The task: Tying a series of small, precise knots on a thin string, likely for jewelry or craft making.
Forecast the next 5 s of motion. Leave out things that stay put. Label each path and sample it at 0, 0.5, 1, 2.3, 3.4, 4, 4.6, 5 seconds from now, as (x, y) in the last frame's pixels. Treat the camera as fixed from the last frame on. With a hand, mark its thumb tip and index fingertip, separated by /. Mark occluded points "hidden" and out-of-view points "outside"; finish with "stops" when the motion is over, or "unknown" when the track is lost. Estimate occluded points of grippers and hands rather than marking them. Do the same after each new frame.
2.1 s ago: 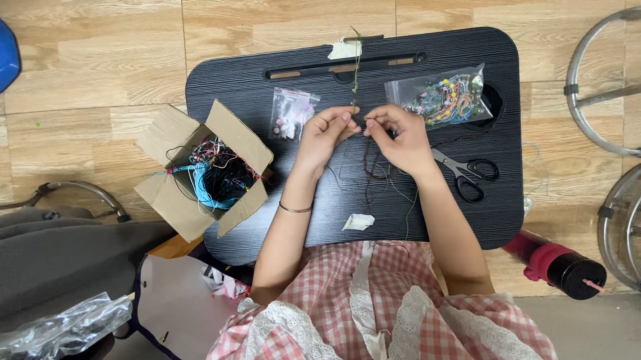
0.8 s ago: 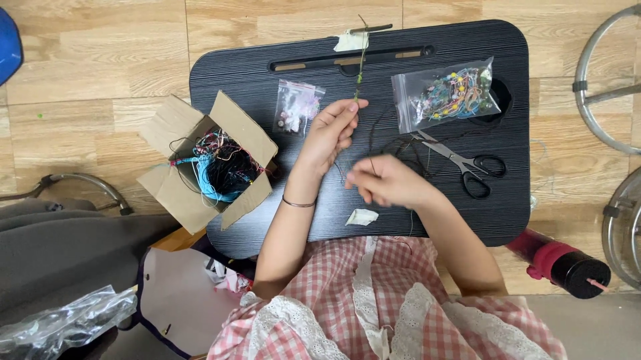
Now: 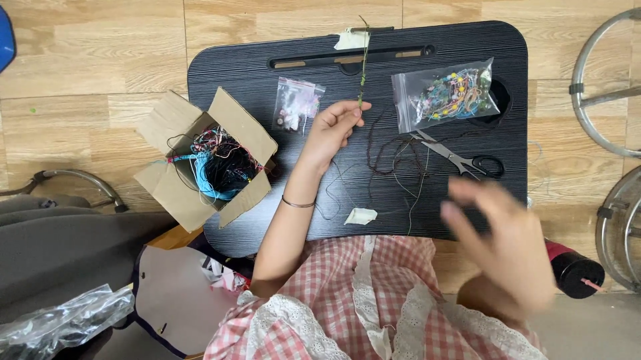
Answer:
thin green knotted string: (361, 102) (359, 104) (362, 106) (364, 109) (367, 110) (376, 110) (365, 108) (371, 109)
left hand: (359, 111)/(368, 105) (361, 110)/(367, 103) (362, 118)/(368, 123) (358, 126)/(357, 132) (364, 128)/(363, 132) (373, 136)/(375, 138) (365, 129)/(364, 130) (364, 124)/(362, 131)
right hand: (447, 215)/(451, 187) (365, 118)/(364, 113) (370, 112)/(366, 107) (368, 126)/(363, 117) (374, 116)/(371, 107) (384, 110)/(378, 109) (370, 122)/(362, 116) (385, 111)/(379, 114)

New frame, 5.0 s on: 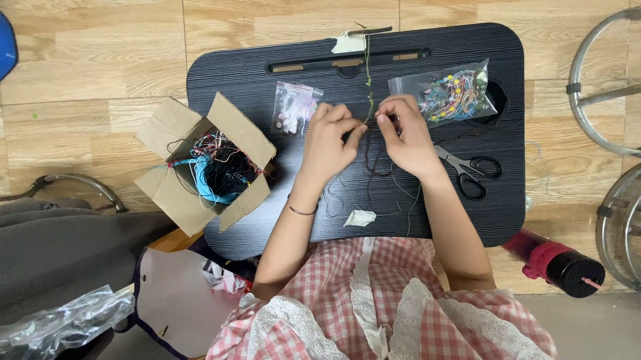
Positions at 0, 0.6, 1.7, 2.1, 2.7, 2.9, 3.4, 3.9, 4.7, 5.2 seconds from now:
left hand: (364, 125)/(362, 132) (360, 124)/(359, 128) (367, 131)/(363, 137) (364, 128)/(362, 135) (361, 129)/(360, 133) (359, 127)/(359, 132) (359, 127)/(359, 131) (356, 124)/(357, 129) (369, 145)/(369, 144) (366, 123)/(366, 108)
right hand: (385, 112)/(379, 115) (381, 116)/(377, 93) (386, 105)/(379, 98) (396, 98)/(383, 102) (381, 132)/(390, 150) (386, 129)/(378, 125) (428, 141)/(413, 121) (562, 149)/(495, 178) (371, 115)/(366, 123) (369, 115)/(366, 118)

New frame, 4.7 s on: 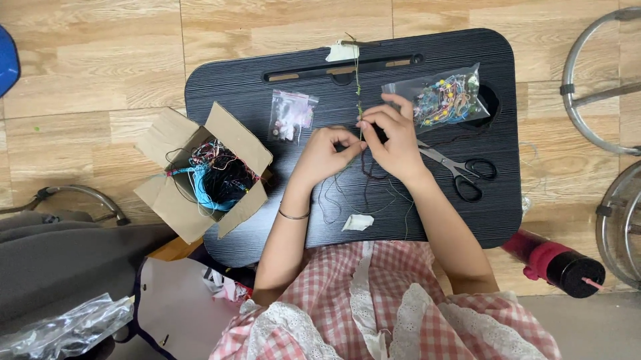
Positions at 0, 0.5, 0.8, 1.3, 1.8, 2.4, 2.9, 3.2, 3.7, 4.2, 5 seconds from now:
left hand: (364, 149)/(365, 149) (361, 128)/(361, 114) (358, 128)/(358, 106) (356, 126)/(363, 111) (351, 128)/(359, 114) (354, 127)/(365, 124) (355, 126)/(361, 123) (356, 129)/(360, 137) (362, 134)/(363, 134) (359, 131)/(358, 135) (340, 128)/(339, 137)
right hand: (365, 120)/(361, 128) (364, 120)/(361, 123) (366, 113)/(365, 109) (371, 104)/(368, 101) (372, 105)/(365, 100) (376, 106)/(369, 105) (368, 110)/(363, 106) (364, 117)/(362, 122) (377, 117)/(364, 119) (366, 126)/(360, 124) (527, 165)/(512, 180)

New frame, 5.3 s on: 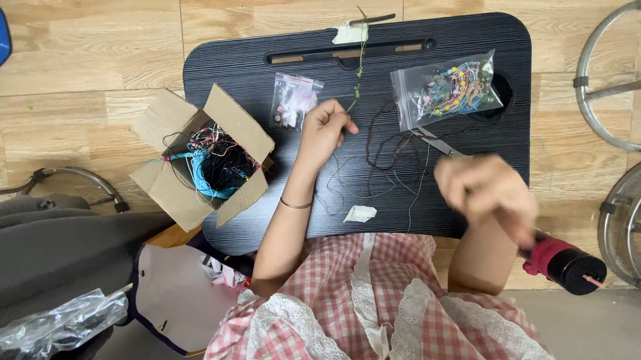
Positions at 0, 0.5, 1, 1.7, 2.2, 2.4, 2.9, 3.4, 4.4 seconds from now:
thin green knotted string: (357, 99) (358, 101) (362, 101) (364, 100) (364, 101) (366, 100) (371, 100) (362, 101) (370, 101)
left hand: (344, 117)/(341, 127) (357, 126)/(362, 131) (358, 111)/(365, 109) (357, 114)/(368, 106) (362, 114)/(371, 109) (363, 115)/(368, 119) (368, 117)/(372, 127) (362, 117)/(363, 121) (354, 114)/(355, 122)
right hand: (532, 241)/(481, 222) (369, 107)/(361, 99) (373, 102)/(367, 97) (377, 94)/(371, 93) (380, 98)/(374, 97) (372, 104)/(370, 103) (376, 106)/(373, 109) (374, 113)/(365, 107) (445, 122)/(436, 130)

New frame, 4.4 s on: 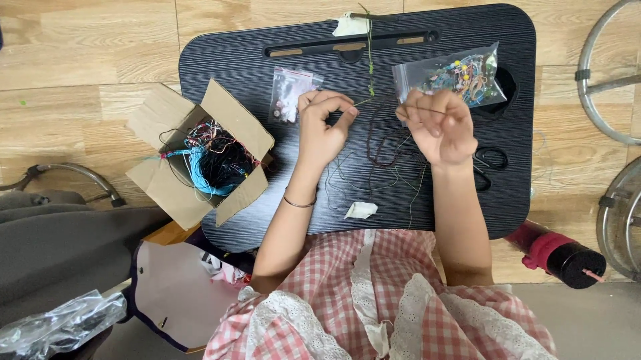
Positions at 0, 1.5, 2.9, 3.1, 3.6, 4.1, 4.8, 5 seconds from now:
thin green knotted string: (372, 96) (363, 97) stops
left hand: (355, 109)/(356, 117) (348, 114)/(354, 120) (364, 127)/(366, 132) (359, 112)/(360, 92) (358, 103)/(364, 91) (362, 102)/(368, 106) (361, 103)/(365, 115) (361, 103)/(364, 118)
right hand: (448, 118)/(439, 125) (511, 142)/(495, 158) (361, 99)/(363, 102) (359, 98)/(361, 101) (365, 96)/(362, 93) (376, 83)/(370, 84) (366, 99)/(366, 96) (366, 103)/(364, 101)

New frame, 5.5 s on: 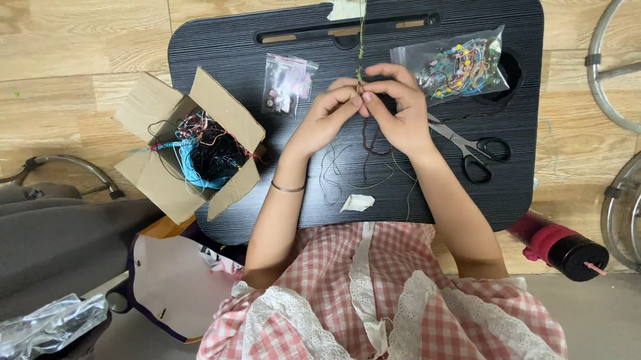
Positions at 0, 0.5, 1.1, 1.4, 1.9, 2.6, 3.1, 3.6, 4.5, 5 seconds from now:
left hand: (362, 100)/(368, 113) (366, 103)/(369, 110) (364, 104)/(356, 111) (366, 103)/(359, 108) (362, 101)/(365, 103) (349, 93)/(353, 96) (355, 100)/(359, 105) (357, 111)/(357, 122) (359, 100)/(358, 93) (355, 98)/(360, 85)
right hand: (367, 92)/(360, 89) (377, 86)/(371, 87) (364, 100)/(359, 92) (370, 98)/(362, 89) (383, 91)/(372, 103) (410, 114)/(416, 136) (454, 171)/(448, 184) (368, 87)/(357, 77) (361, 89)/(355, 83) (375, 86)/(367, 79)

